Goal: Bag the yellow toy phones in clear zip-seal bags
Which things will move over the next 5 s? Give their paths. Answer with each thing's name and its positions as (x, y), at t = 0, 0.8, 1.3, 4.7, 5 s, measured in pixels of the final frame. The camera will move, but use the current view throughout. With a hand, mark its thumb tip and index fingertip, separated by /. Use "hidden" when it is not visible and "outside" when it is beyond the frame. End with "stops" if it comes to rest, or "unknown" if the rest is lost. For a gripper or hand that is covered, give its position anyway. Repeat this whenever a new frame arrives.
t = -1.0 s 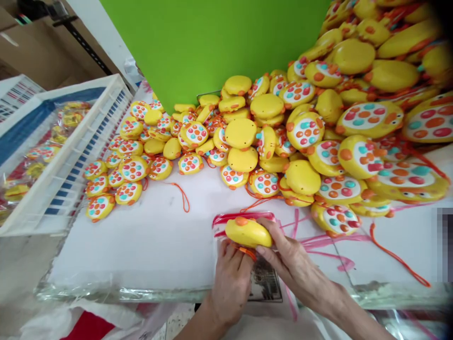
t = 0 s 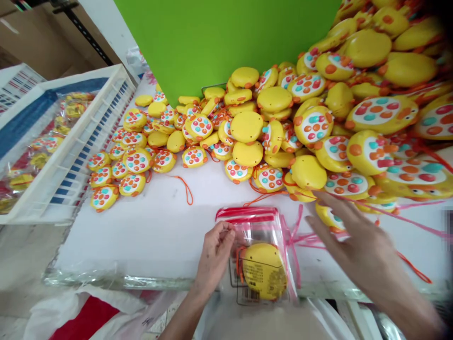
yellow toy phone: (137, 161) (137, 161) (137, 161) (137, 161) (152, 168)
left hand: (237, 230)/(239, 234) (235, 234)/(238, 238) (234, 234)/(238, 239) (153, 187)/(146, 181) unknown
right hand: (303, 223)/(301, 204) (311, 219)/(309, 221) (300, 235)/(287, 223) (315, 256)/(298, 239) (339, 270)/(299, 251)

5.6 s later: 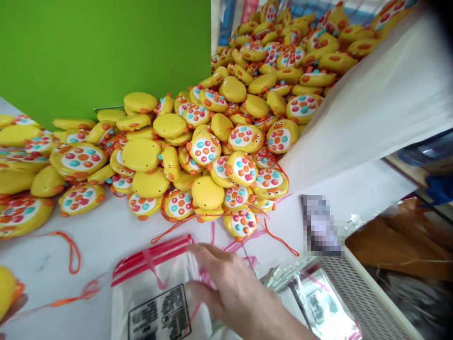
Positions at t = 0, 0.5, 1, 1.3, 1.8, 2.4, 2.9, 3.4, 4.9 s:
yellow toy phone: (28, 280) (117, 313) (154, 224) (201, 195) (213, 225) (187, 261) (156, 320) (122, 301) outside
clear plastic bag with printed label: (157, 297) (157, 297) (157, 297) (157, 297) (157, 297) (169, 314) (159, 325) (162, 327) (149, 328)
right hand: (178, 319)/(168, 288) (208, 305)/(203, 253) (149, 233)/(163, 206) (197, 210)/(208, 179) (218, 233)/(221, 207) (199, 258)/(203, 236) (182, 324)/(183, 282) (148, 300)/(151, 265) (137, 310)/(155, 291)

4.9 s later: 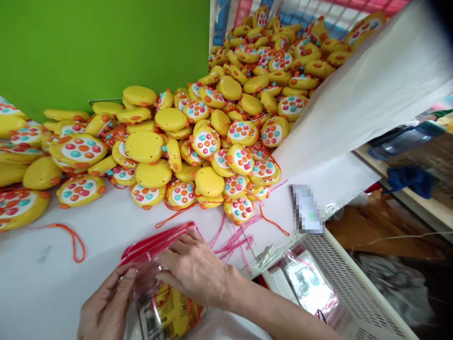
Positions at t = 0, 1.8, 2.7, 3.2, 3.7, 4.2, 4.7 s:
yellow toy phone: (172, 308) (171, 307) hidden hidden hidden (170, 309) (129, 317)
clear plastic bag with printed label: (164, 297) (161, 302) hidden hidden hidden (163, 306) (124, 320)
left hand: (140, 265)/(143, 261) (132, 284)/(139, 287) unknown
right hand: (153, 282)/(166, 267) (210, 243)/(208, 243) (227, 261)/(213, 239) (307, 231)/(309, 220) (250, 247)/(242, 247) (190, 270)/(190, 273) (218, 258)/(210, 243)

